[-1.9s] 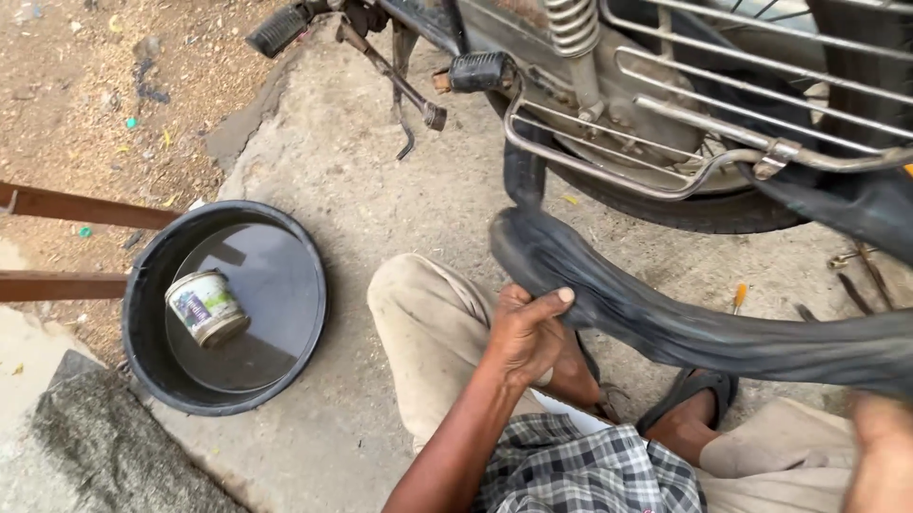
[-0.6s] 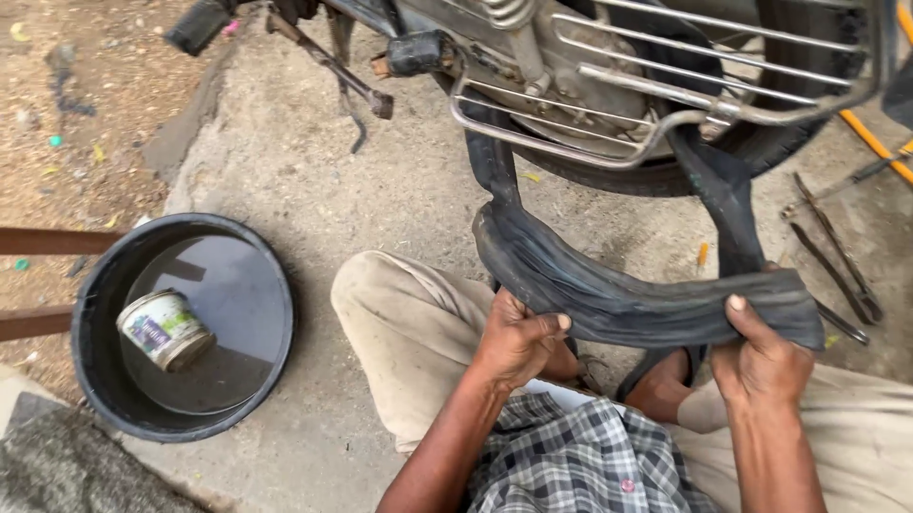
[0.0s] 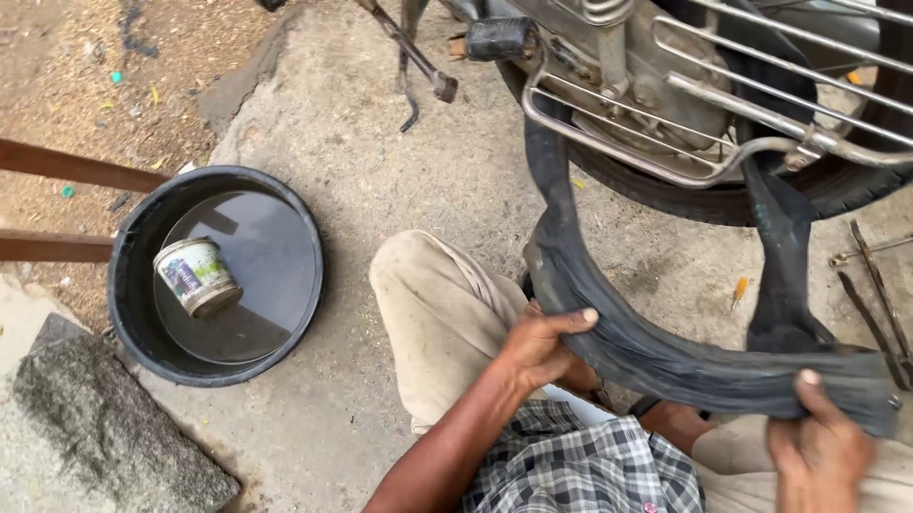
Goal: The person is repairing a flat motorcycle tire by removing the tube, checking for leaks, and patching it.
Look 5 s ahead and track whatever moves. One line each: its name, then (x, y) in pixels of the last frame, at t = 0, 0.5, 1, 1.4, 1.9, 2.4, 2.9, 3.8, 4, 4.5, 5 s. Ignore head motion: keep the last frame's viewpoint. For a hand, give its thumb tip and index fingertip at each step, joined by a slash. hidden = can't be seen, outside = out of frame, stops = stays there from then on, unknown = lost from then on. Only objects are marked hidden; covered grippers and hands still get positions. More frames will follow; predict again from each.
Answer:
black rubber inner tube: (685, 370) (634, 358) (567, 293) (579, 256) (582, 251) (565, 245) (560, 254) (543, 304) (561, 315) (544, 305) (625, 333)
left hand: (591, 311)/(591, 293) (604, 324)/(594, 290) (589, 342)/(560, 314) (603, 305)/(581, 289) (541, 208)/(546, 204) (527, 198)/(529, 195) (533, 153)/(542, 170) (518, 165)/(507, 170) (524, 186)/(509, 185) (531, 184)/(526, 182) (525, 153)/(527, 152)
right hand: (801, 376)/(828, 356) (724, 373)/(717, 366) (691, 287)/(711, 276) (588, 254)/(581, 248) (587, 280)/(595, 267) (577, 283)/(583, 278) (570, 299)/(572, 292) (621, 268)/(626, 263) (700, 243)/(711, 240) (737, 252)/(752, 257) outside

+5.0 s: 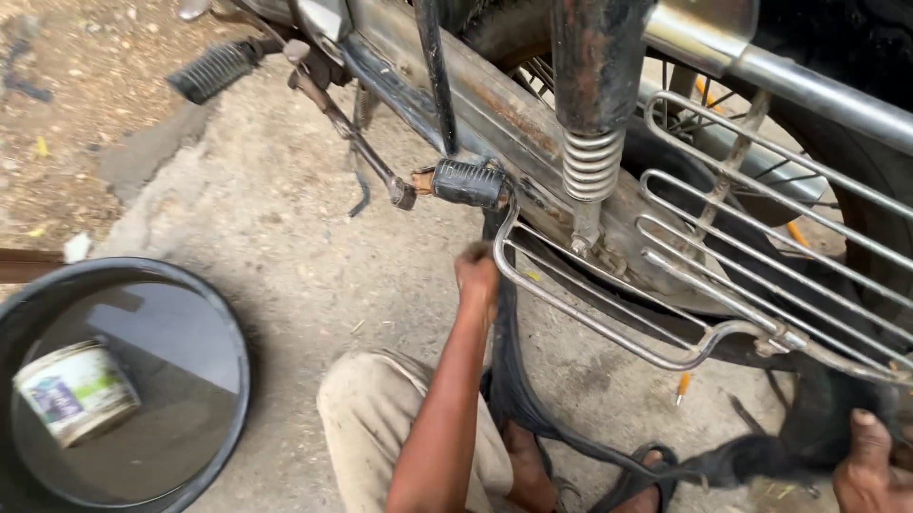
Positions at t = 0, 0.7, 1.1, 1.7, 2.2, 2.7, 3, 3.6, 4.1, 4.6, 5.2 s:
black rubber inner tube: (599, 450) (640, 442) (647, 436) (653, 429) (668, 439) (728, 396) (706, 409) (772, 455) (694, 414) (589, 415) (490, 477)
small orange-handled valve tool: (682, 386) (682, 386) (682, 386) (682, 386) (682, 386) (682, 386) (682, 386) (682, 386) (682, 386) (657, 341) (637, 338)
left hand: (496, 249)/(497, 246) (561, 123)/(560, 111) (560, 128)/(560, 102) (557, 128)/(570, 89) (547, 123)/(545, 99) (526, 105)/(527, 74) (498, 57)/(514, 26) (525, 392)/(526, 356) (635, 446)/(636, 410) (584, 441)/(580, 430) (475, 486)/(468, 481)
right hand: (870, 434)/(874, 432) (815, 394)/(833, 410) (834, 396)/(847, 403) (828, 390)/(841, 394) (840, 398)/(845, 411) (860, 405)/(860, 412) (865, 399)/(869, 404) outside/(886, 443) outside (649, 353)/(655, 352) (627, 343)/(633, 342)

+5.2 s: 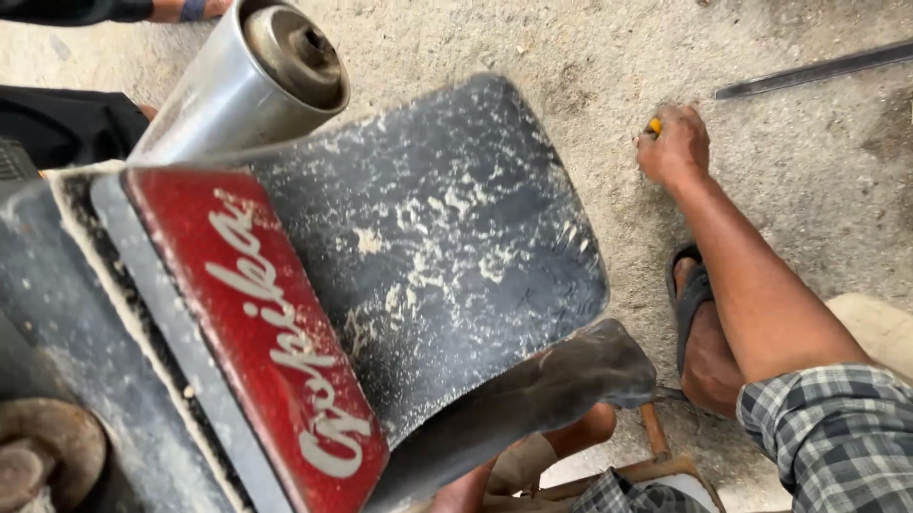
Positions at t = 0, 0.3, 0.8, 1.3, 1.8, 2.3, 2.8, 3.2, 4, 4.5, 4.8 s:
black rubber inner tube: (556, 388) (558, 378) (678, 475) outside outside outside outside outside outside outside outside
small orange-handled valve tool: (653, 127) (647, 124) outside outside outside outside outside outside outside outside outside
left hand: (537, 410)/(535, 403) (538, 401)/(536, 396) outside/(571, 470) outside outside outside outside outside outside outside outside
right hand: (642, 145)/(655, 132) (659, 139)/(666, 132) outside outside outside outside outside outside outside outside outside

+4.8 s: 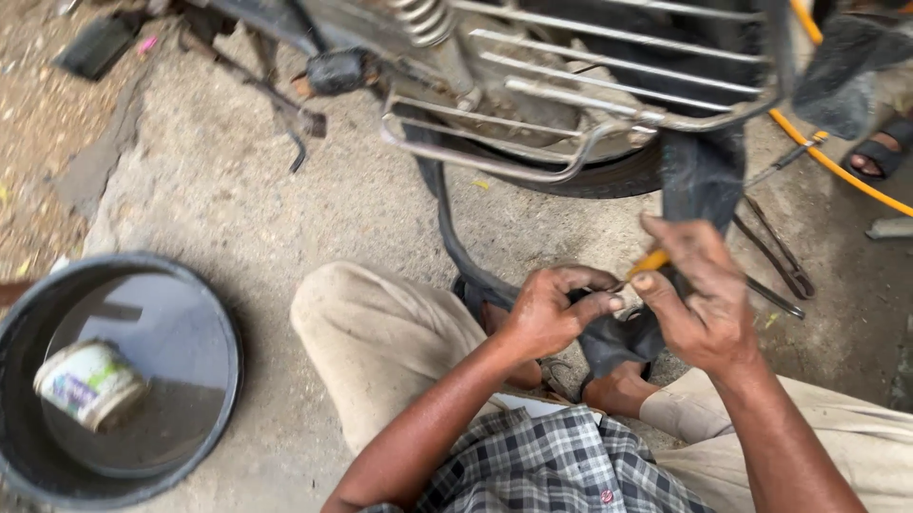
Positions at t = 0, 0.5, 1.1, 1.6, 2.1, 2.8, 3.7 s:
black rubber inner tube: (628, 339) (624, 341) (630, 336) (628, 338) (620, 328) (652, 312) (668, 274)
small orange-handled valve tool: (645, 265) (632, 276) (649, 266) (634, 264) (639, 262) (741, 292) (808, 253)
left hand: (617, 306)/(617, 294) (611, 307)/(607, 294) (620, 307)/(619, 288) (616, 304)/(616, 289) (607, 299)/(606, 291) (593, 320)/(591, 311) (453, 187)/(429, 189)
right hand: (638, 283)/(643, 233) (629, 280)/(636, 233) (634, 283)/(643, 237) (637, 272)/(633, 226) (625, 266)/(635, 256) (747, 241)/(743, 237) (776, 250)/(787, 251)

